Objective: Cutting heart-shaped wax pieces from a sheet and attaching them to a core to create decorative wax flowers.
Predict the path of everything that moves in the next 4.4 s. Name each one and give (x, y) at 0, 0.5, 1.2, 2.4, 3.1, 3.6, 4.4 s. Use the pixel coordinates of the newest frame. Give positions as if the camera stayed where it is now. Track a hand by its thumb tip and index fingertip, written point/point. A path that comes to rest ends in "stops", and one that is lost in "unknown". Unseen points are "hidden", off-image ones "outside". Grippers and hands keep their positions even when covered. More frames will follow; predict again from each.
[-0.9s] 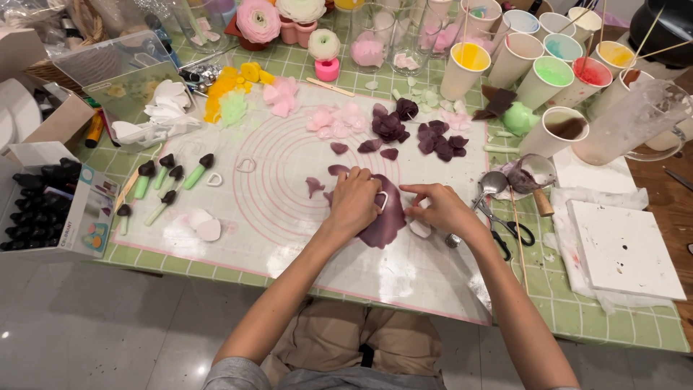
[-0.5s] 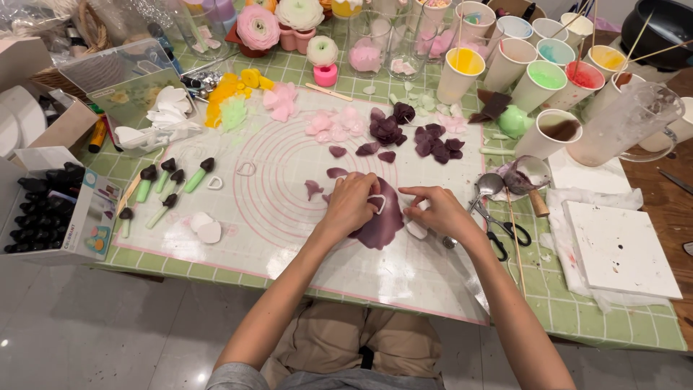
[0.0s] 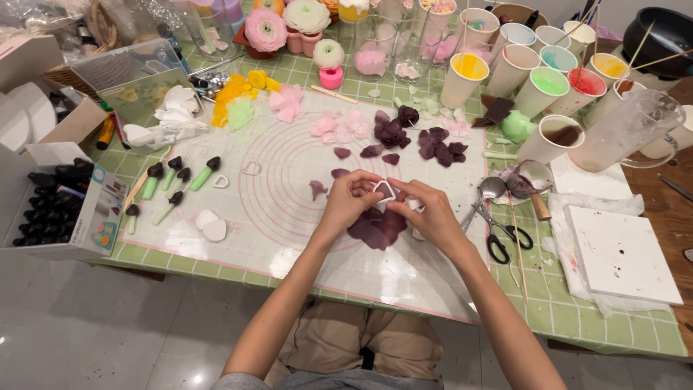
white heart-shaped cutter: (383, 192) (362, 196) (322, 217) stops
purple heart-shaped wax petal: (383, 193) (370, 197) (367, 204) (394, 218) (473, 219) (459, 216) (458, 223)
white petal mold half: (414, 204) (405, 203) (396, 208) (396, 217) (473, 221) (459, 218) (456, 224)
white petal mold half: (418, 233) (418, 233) (418, 233) (418, 233) (418, 233) (419, 230) (435, 207)
left hand: (380, 195)/(380, 184) (365, 193)/(367, 185) (329, 206)/(334, 195) (392, 215)/(387, 209) (416, 232)/(424, 210) (416, 224)/(422, 208) (425, 209)/(426, 206)
right hand: (388, 209)/(386, 178) (380, 203)/(376, 186) (376, 207)/(372, 209) (409, 201)/(383, 202) (492, 208)/(468, 202) (476, 207)/(452, 200) (466, 211)/(453, 206)

